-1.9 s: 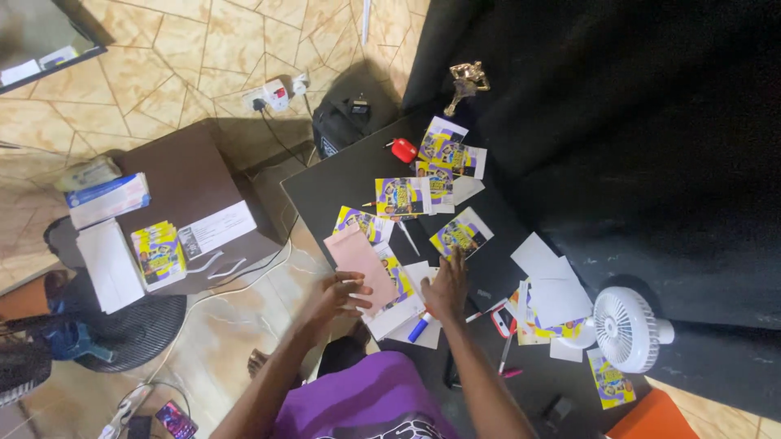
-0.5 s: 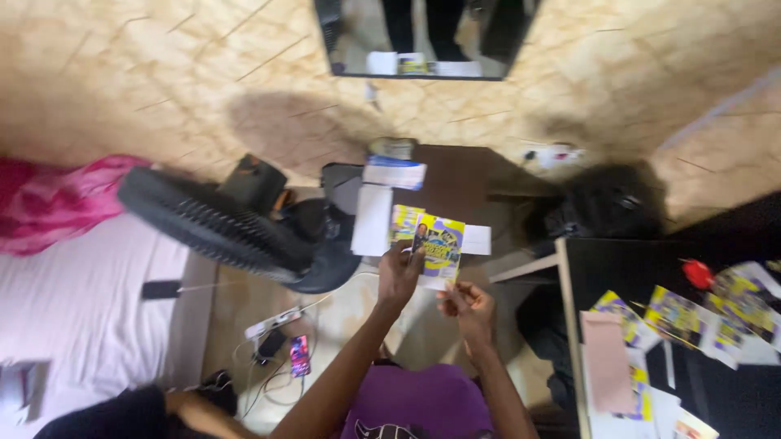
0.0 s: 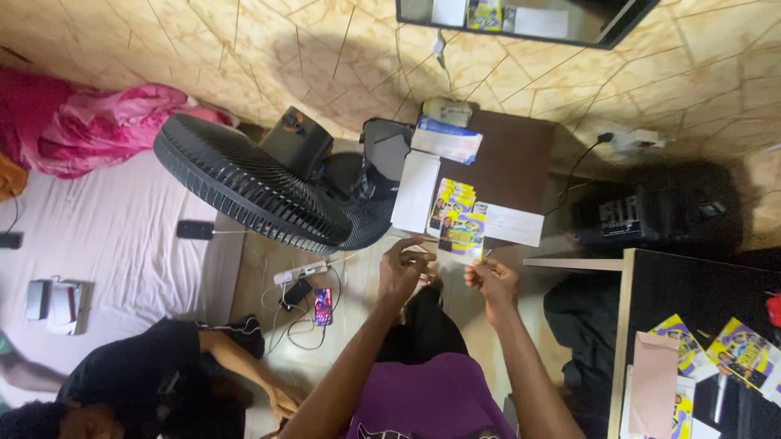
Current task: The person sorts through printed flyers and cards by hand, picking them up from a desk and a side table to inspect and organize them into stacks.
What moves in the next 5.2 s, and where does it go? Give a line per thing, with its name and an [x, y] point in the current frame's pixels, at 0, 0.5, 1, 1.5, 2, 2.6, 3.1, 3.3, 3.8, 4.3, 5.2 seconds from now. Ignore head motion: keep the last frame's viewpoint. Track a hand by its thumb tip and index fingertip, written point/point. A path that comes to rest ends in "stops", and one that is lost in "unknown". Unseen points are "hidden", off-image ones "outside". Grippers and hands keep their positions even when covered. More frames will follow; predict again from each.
yellow and purple flyer: [463, 234] [458, 222] [448, 227] [451, 214] stops
left hand: [424, 259]/[421, 242] [436, 218]/[428, 208] [439, 224]/[431, 216] [426, 204]/[424, 194] [413, 247]/[423, 239] [518, 318]/[521, 312] outside outside outside [706, 413]/[692, 406] [761, 374]/[732, 371]
right hand: [476, 263]/[476, 260] [473, 226]/[472, 225] [461, 228]/[462, 227] [460, 225]/[457, 225] [473, 275]/[468, 270] [544, 348]/[538, 340] outside outside outside outside outside

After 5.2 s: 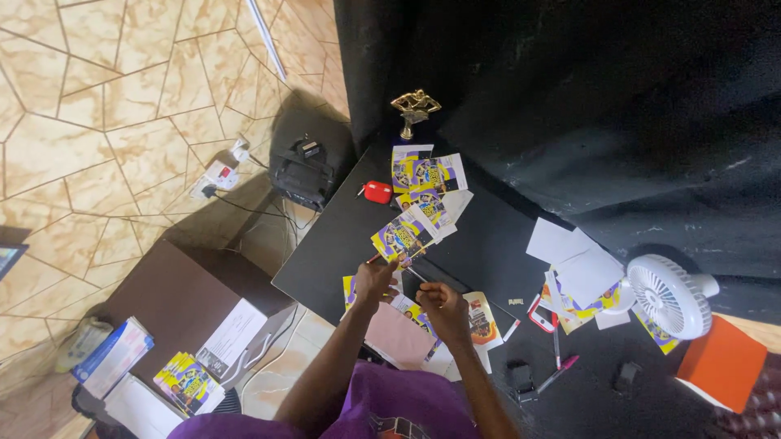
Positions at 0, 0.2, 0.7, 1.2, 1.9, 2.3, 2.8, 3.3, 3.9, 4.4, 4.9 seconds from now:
yellow and purple flyer: [402, 238] [400, 235] [401, 249] [382, 318] [227, 430] [174, 425] [179, 380] [190, 384] stops
yellow and purple flyer: hidden hidden [412, 239] [412, 239] [412, 239] [412, 239] [412, 239] [412, 239] [412, 239] [406, 244] [385, 286]
left hand: [397, 263]/[394, 273] [398, 257]/[393, 267] [386, 271]/[386, 271] [363, 352]/[359, 342] outside outside outside outside [178, 355]/[188, 347] [373, 349]/[377, 345] [384, 342]/[356, 304]
right hand: [421, 294]/[423, 288] [427, 299]/[429, 293] [450, 333]/[447, 327] [442, 364]/[453, 336] outside outside/[191, 431] [180, 392]/[180, 383] [192, 403]/[198, 375] [294, 319]/[299, 310] [384, 299]/[388, 261] [385, 310]/[398, 277]

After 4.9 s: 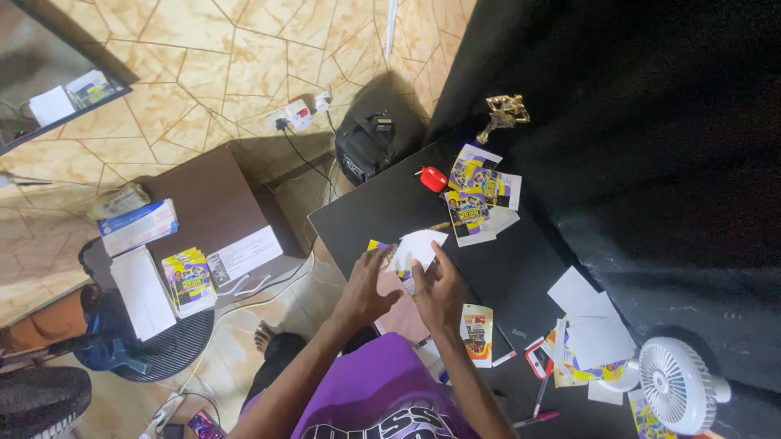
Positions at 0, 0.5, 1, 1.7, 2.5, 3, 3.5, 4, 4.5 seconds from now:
yellow and purple flyer: [416, 250] [290, 252] [177, 271] [183, 276] [196, 285] stops
left hand: [399, 292]/[390, 246] [276, 265]/[280, 262] [141, 302]/[146, 291] [79, 323]/[87, 316] outside/[29, 206] outside [101, 127]/[130, 34] [192, 100]/[211, 28] [572, 184]/[544, 44]
right hand: [413, 262]/[435, 242] [316, 271]/[332, 249] [191, 291]/[199, 287] [185, 282]/[187, 283] [209, 198]/[189, 206] [359, 225]/[314, 142] [469, 171]/[445, 145] [520, 172]/[508, 156] [567, 178]/[561, 172]

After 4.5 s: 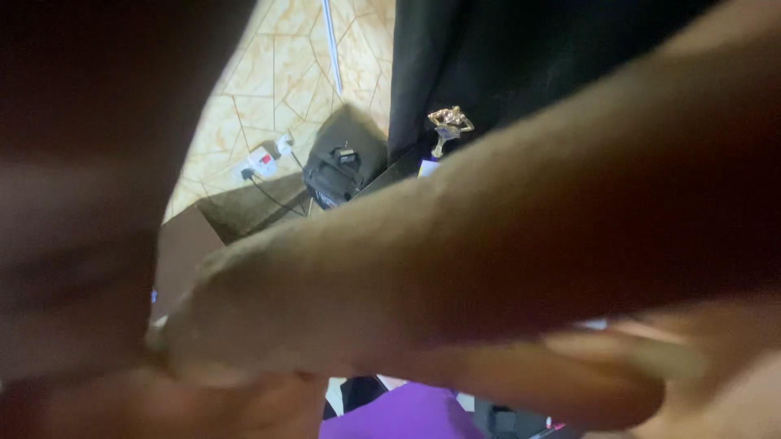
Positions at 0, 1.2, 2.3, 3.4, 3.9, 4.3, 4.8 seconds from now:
yellow and purple flyer: hidden [443, 228] [212, 335] [179, 349] [164, 345] hidden hidden
stack of yellow and purple flyers: [174, 342] [174, 342] [174, 342] [174, 342] [174, 342] [167, 363] [161, 427]
left hand: [331, 192]/[329, 51] [368, 252]/[368, 242] [178, 376]/[187, 372] [84, 436]/[98, 434] [86, 412]/[103, 409] [105, 374]/[105, 366] [110, 433]/[110, 424]
right hand: [500, 173]/[497, 168] [442, 242]/[465, 232] [209, 354]/[216, 350] [164, 352]/[180, 358] [156, 344]/[164, 346] [140, 360]/[153, 366] [164, 344]/[178, 359]

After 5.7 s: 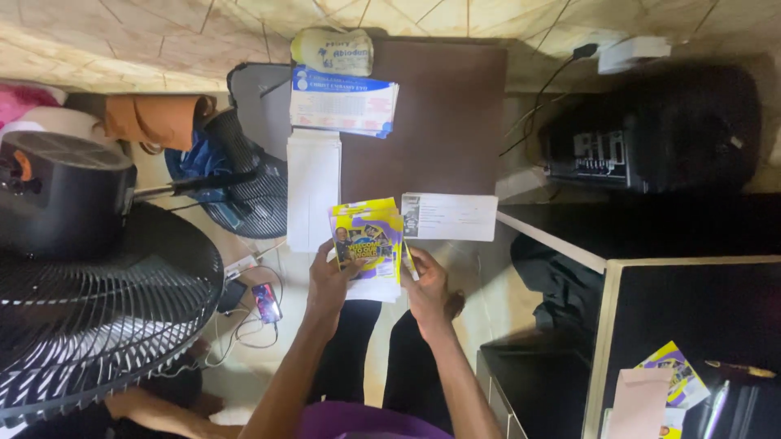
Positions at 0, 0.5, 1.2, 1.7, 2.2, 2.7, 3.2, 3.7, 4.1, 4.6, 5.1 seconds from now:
stack of yellow and purple flyers: [369, 249] [386, 224] [410, 243] [489, 272] [625, 332] outside outside outside outside outside outside
left hand: [361, 261]/[346, 240] [368, 238]/[370, 220] [375, 276]/[381, 245] [497, 374]/[459, 318] outside outside unknown
right hand: [397, 266]/[402, 247] [382, 223]/[408, 194] [427, 233]/[446, 212] [656, 407]/[663, 359] outside outside outside outside outside outside outside

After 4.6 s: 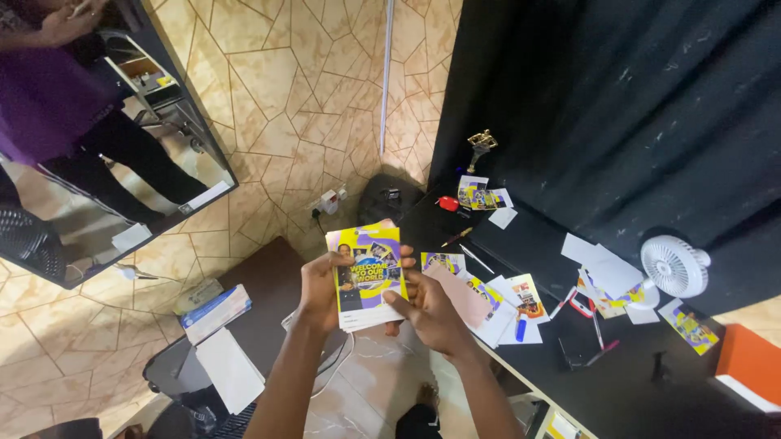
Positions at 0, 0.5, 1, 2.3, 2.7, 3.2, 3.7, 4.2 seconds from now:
stack of yellow and purple flyers: [369, 276] [362, 280] [355, 266] [335, 252] [342, 245] [341, 253] [328, 262] [272, 288]
left hand: [349, 256]/[389, 234] [338, 243]/[360, 224] [331, 231]/[355, 213] [304, 216]/[329, 203] [321, 217]/[334, 213] [325, 240]/[328, 239] [308, 261]/[311, 260] [250, 285]/[258, 286]
right hand: [385, 293]/[381, 283] [367, 319]/[372, 292] [361, 305]/[363, 284] [384, 257]/[355, 275] [373, 247]/[360, 262] [362, 262]/[360, 268] [347, 263]/[347, 271] [294, 293]/[292, 285]

